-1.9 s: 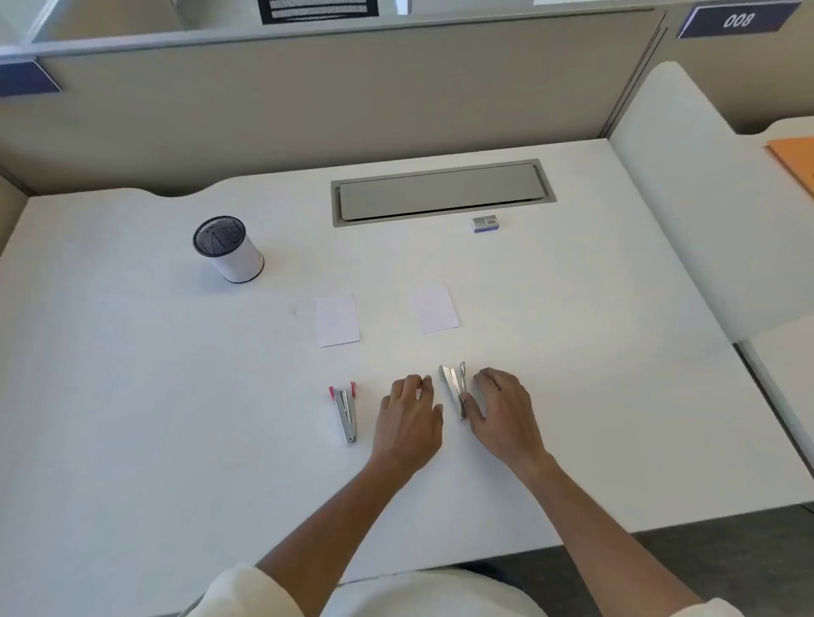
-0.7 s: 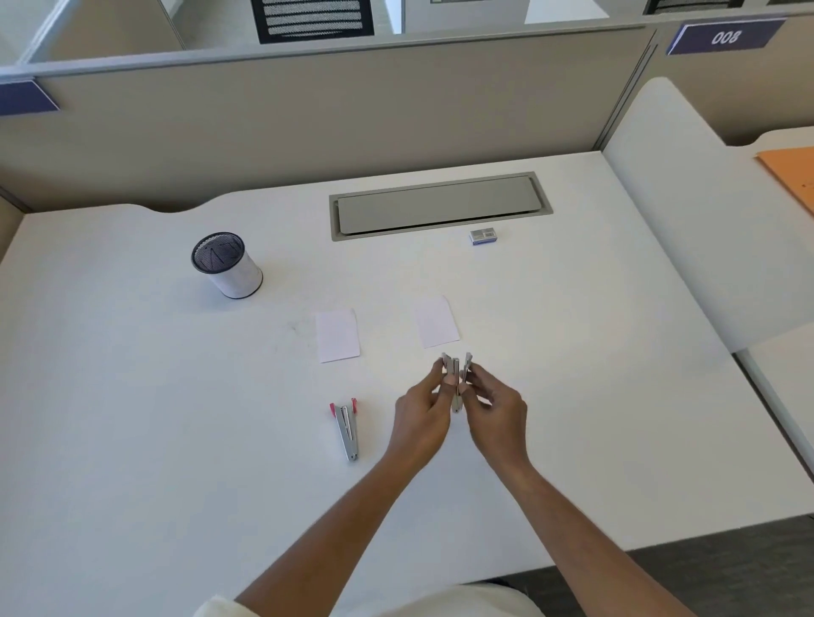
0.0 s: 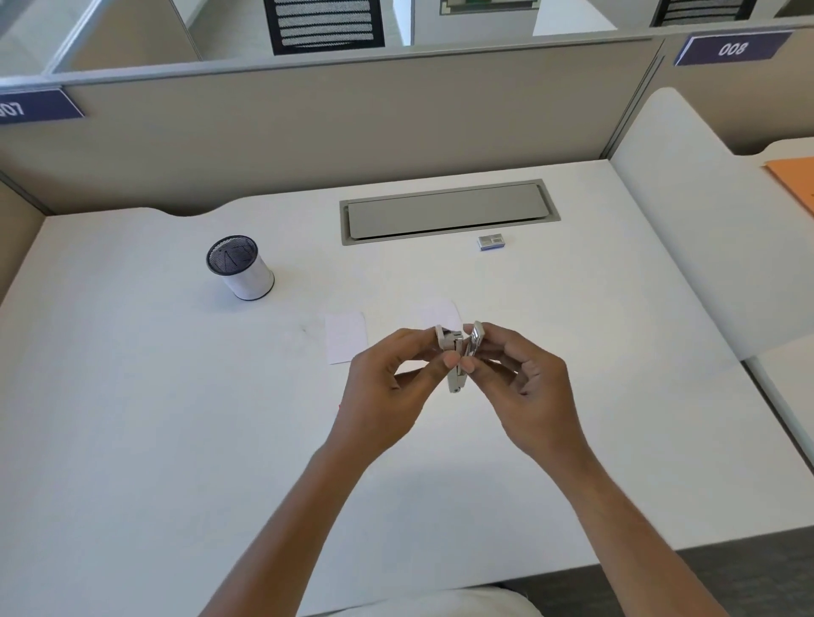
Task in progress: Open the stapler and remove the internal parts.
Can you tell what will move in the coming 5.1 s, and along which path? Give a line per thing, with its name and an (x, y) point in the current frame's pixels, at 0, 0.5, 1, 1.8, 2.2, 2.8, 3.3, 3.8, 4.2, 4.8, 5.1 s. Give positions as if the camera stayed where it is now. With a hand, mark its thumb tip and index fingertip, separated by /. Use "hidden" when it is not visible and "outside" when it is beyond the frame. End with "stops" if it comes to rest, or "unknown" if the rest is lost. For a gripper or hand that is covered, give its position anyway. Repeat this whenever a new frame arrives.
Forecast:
silver stapler: (458, 354) (452, 364) (444, 363) (441, 357) (445, 360) (449, 376) (452, 375) (458, 368) (462, 355) (453, 348) (458, 354)
left hand: (446, 354)/(453, 335) (436, 364)/(443, 349) (426, 363)/(433, 347) (420, 359)/(423, 335) (426, 361)/(432, 340) (439, 359)/(440, 345) (435, 357)/(441, 345) (411, 343)/(416, 336) (416, 345)/(414, 327) (415, 358)/(411, 342) (403, 361)/(415, 358)
right hand: (465, 360)/(466, 328) (459, 367)/(450, 348) (452, 360)/(445, 338) (452, 346)/(444, 324) (455, 353)/(447, 331) (460, 360)/(447, 339) (469, 343)/(447, 345) (498, 326)/(471, 320) (510, 318)/(483, 302) (497, 327)/(496, 306) (498, 325)/(490, 304)

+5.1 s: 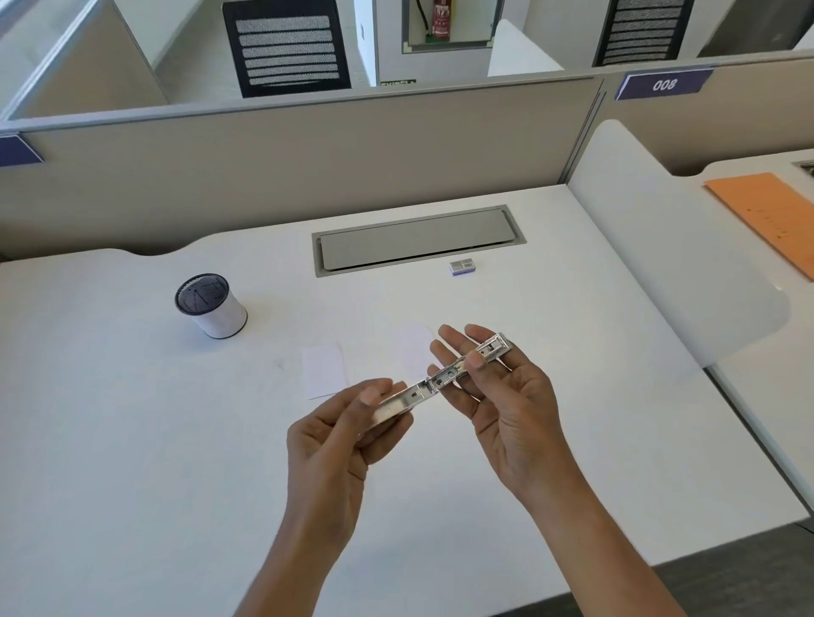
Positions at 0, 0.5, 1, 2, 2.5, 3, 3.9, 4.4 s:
silver stapler: (432, 384) (434, 413) (428, 405) (419, 421) (416, 421) (416, 426) (411, 426) (403, 423)
left hand: (378, 396)/(390, 392) (437, 377)/(462, 397) (431, 371)/(451, 383) (430, 371)/(450, 390) (424, 370)/(446, 388) (424, 376)/(445, 395) (426, 375)/(440, 394) (413, 374)/(435, 382)
right hand: (469, 353)/(461, 332) (456, 353)/(441, 320) (454, 368)/(452, 337) (438, 381)/(438, 360) (433, 386)/(437, 344) (436, 381)/(439, 354) (437, 382)/(444, 381) (423, 412)/(416, 397)

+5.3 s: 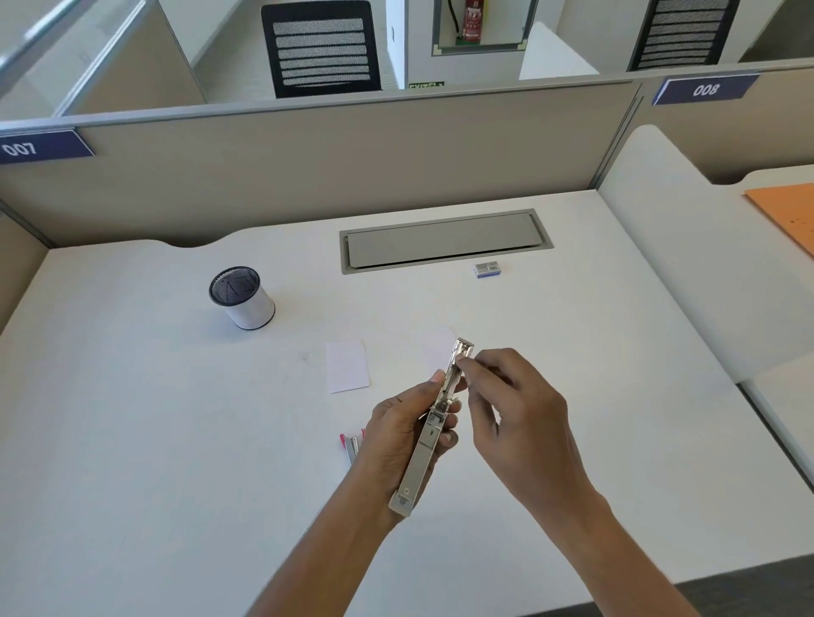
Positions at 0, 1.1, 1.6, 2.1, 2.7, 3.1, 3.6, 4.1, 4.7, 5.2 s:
silver stapler: (432, 425) (437, 428) (438, 432) (443, 435) (442, 434) (448, 430) (446, 432) (449, 431) (454, 397) (457, 393)
left hand: (448, 378)/(469, 387) (453, 380)/(468, 394) (457, 387)/(468, 406) (458, 388)/(474, 411) (459, 387)/(471, 410) (461, 380)/(477, 407) (458, 381)/(480, 398) (463, 378)/(480, 396) (481, 413)/(469, 386) (456, 394)/(458, 387)
right hand: (483, 384)/(463, 358) (461, 386)/(455, 372) (456, 390)/(465, 390) (461, 394)/(466, 397) (466, 396)/(466, 401) (475, 390)/(474, 395) (486, 379)/(491, 371) (491, 366)/(479, 353) (514, 365)/(507, 352) (500, 376)/(496, 368)

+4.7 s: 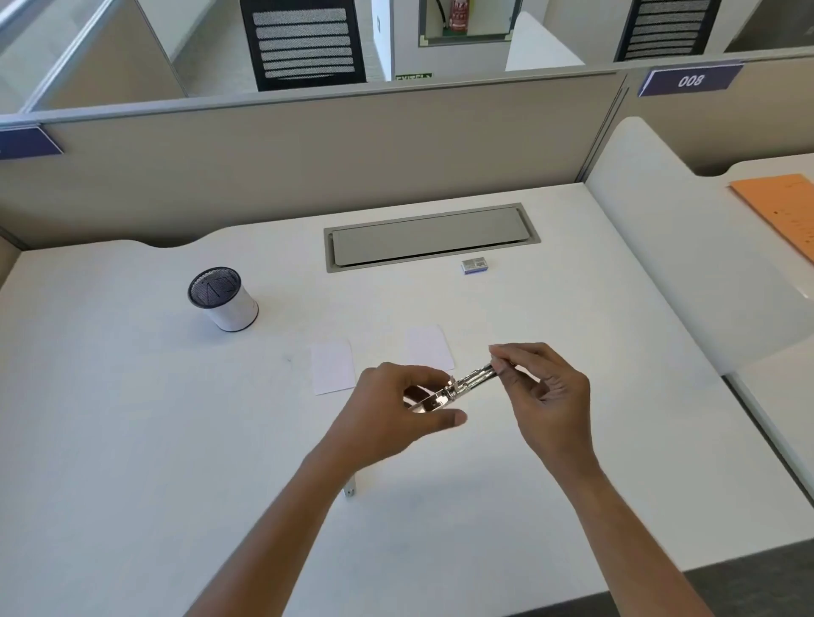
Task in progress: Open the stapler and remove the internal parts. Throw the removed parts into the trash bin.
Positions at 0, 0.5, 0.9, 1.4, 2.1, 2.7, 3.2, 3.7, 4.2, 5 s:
small piece of old staples: hidden hidden hidden hidden (418, 290) (283, 245) (213, 265) (212, 274) hidden hidden
left hand: (465, 415)/(454, 387) (443, 394)/(445, 387) (438, 398)/(442, 392) (436, 401)/(441, 394) (392, 380)/(379, 356) (275, 358)/(263, 344) (262, 363)/(256, 343) (263, 360)/(257, 342) (265, 356)/(263, 351) (414, 241)/(416, 263)
right hand: (499, 365)/(492, 351) (487, 374)/(483, 366) (483, 386)/(479, 377) (484, 382)/(478, 373) (421, 298)/(417, 283) (288, 253)/(282, 244) (222, 269)/(214, 267) (223, 274)/(212, 272) (287, 269)/(285, 271) (493, 278)/(492, 283)

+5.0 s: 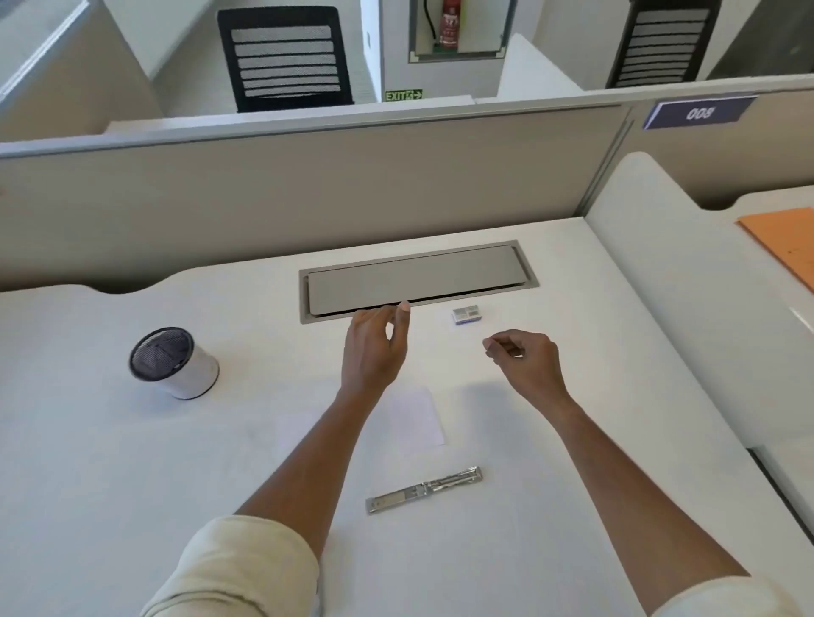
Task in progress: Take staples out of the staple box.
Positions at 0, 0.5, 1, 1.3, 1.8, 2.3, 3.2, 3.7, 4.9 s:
left hand: (397, 305)/(400, 327) (451, 313)/(445, 317) (465, 303)/(455, 322) (464, 307)/(458, 315) (460, 307)/(456, 313) stops
right hand: (489, 343)/(488, 349) (499, 332)/(499, 329) (483, 322)/(483, 302) (481, 323)/(478, 309) (488, 320)/(484, 306) (495, 315)/(489, 303) (488, 310)/(489, 320) (492, 310)/(489, 319) (485, 309)/(490, 315)

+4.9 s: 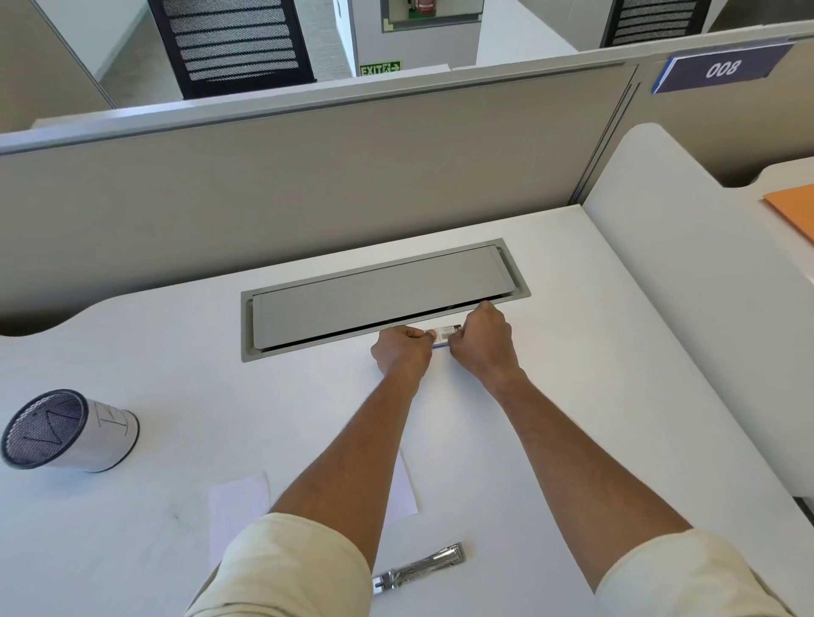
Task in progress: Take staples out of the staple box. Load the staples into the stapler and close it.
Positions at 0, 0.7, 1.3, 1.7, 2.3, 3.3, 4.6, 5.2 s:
small blue and white staple box: (444, 336) (446, 336) (446, 337) (444, 336) (440, 334) (441, 334) (434, 375) (434, 375)
strip of new staples: hidden hidden hidden hidden hidden hidden (420, 508) (429, 558)
left hand: (428, 329)/(427, 336) (430, 328)/(427, 336) (429, 327)/(425, 332) (428, 345)/(416, 323) (429, 342)/(421, 325) (429, 343)/(421, 328) (417, 510)/(422, 510) (393, 543)/(396, 552)
right hand: (464, 332)/(470, 338) (469, 327)/(465, 331) (473, 332)/(470, 327) (473, 330)/(471, 327) (460, 331)/(463, 325) (460, 326)/(464, 323) (434, 519)/(428, 507) (443, 569)/(434, 557)

